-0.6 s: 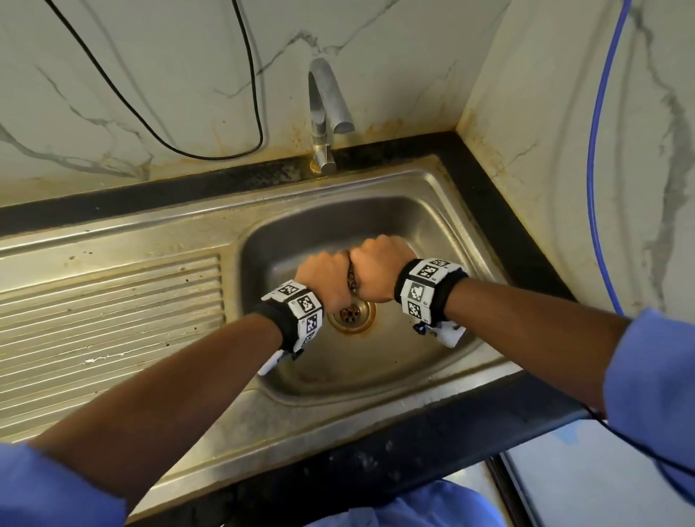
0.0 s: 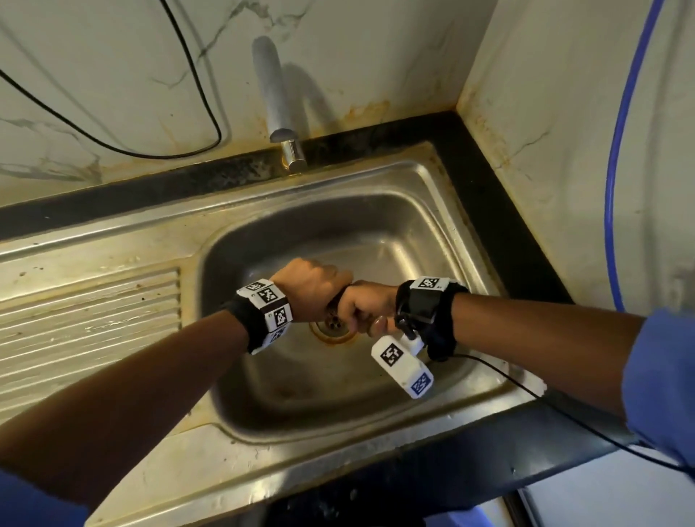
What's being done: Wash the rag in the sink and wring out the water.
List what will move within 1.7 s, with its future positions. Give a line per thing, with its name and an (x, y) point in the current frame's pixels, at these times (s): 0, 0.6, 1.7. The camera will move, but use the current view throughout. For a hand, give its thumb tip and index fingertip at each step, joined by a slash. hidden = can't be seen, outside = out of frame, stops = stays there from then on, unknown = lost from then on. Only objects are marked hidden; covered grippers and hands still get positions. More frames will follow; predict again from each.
dark checkered rag: (339, 298) (305, 289) outside
left hand: (340, 305)/(337, 291) (304, 312)/(292, 283) outside
right hand: (352, 327)/(354, 322) (318, 306)/(314, 278) outside

